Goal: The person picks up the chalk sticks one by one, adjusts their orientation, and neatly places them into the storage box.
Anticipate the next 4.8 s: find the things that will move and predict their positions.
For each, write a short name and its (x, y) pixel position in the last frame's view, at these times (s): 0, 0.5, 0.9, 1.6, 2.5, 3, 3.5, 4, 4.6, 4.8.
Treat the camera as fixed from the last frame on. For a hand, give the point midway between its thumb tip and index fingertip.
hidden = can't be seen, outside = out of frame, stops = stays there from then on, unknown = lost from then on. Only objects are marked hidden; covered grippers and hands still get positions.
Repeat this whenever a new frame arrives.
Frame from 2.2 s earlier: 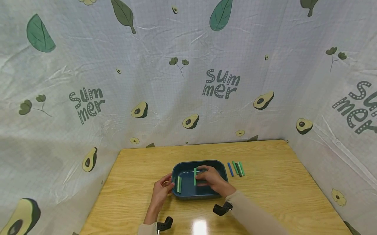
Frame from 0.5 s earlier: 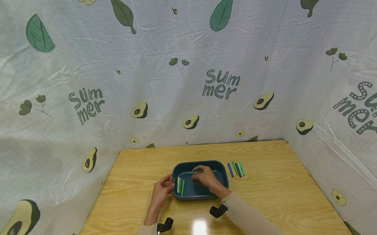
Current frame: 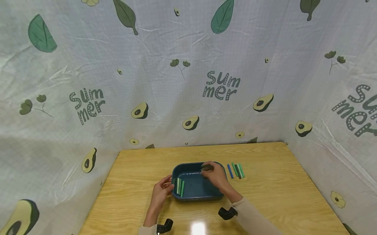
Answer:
right hand: (199, 169) (212, 167) (223, 164) (236, 161) (242, 166) stops

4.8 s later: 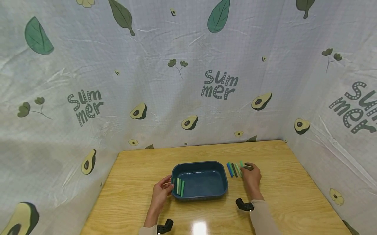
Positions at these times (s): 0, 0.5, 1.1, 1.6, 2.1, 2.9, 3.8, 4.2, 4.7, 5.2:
mint green chalk stick: (242, 167) (242, 167) (240, 168) (241, 168) (238, 167) (224, 163) (201, 171) (196, 174) (192, 180) (190, 184)
right hand: (241, 166) (240, 164) (240, 164) (241, 164) (238, 162) (224, 158) (200, 166) (195, 170) (191, 176) (189, 180)

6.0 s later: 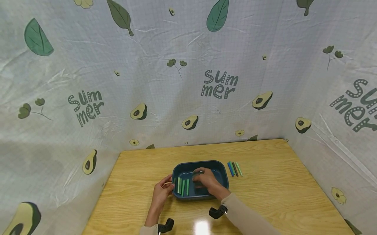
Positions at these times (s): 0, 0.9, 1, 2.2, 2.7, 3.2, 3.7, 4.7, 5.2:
right hand: (191, 176) (212, 168) (216, 166) (236, 162) (237, 164) stops

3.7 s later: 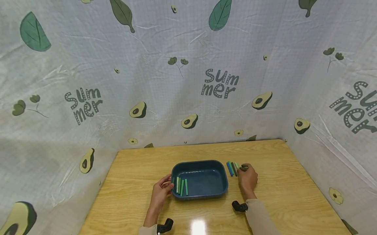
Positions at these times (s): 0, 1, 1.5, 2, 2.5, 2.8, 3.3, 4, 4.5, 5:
pale green chalk stick: (237, 168) (241, 167) (240, 167) (238, 168) (236, 167) (232, 167) (223, 167) (208, 171) (200, 175) (196, 178)
right hand: (238, 167) (240, 166) (239, 164) (238, 165) (235, 163) (231, 162) (222, 162) (207, 166) (199, 170) (195, 174)

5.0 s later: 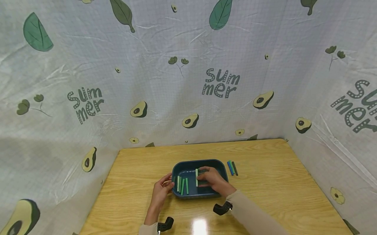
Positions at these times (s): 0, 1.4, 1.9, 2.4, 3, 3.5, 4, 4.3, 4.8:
pale green chalk stick: (197, 178) (192, 186) stops
right hand: (195, 173) (193, 174) (200, 170) (209, 165) (220, 160) (227, 158) (230, 158) (233, 158) (236, 161)

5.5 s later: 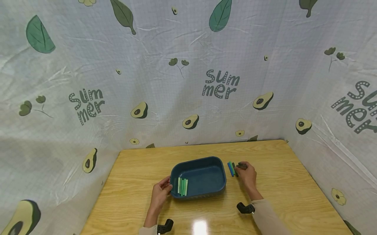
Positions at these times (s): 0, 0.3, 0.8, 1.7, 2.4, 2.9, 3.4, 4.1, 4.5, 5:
dark green chalk stick: (235, 169) (235, 169) (235, 169) (233, 167) (235, 167) (237, 166) (236, 164) (232, 162) (225, 162) (213, 166)
right hand: (235, 165) (235, 165) (234, 165) (233, 166) (234, 166) (236, 163) (236, 159) (233, 157) (226, 157) (214, 161)

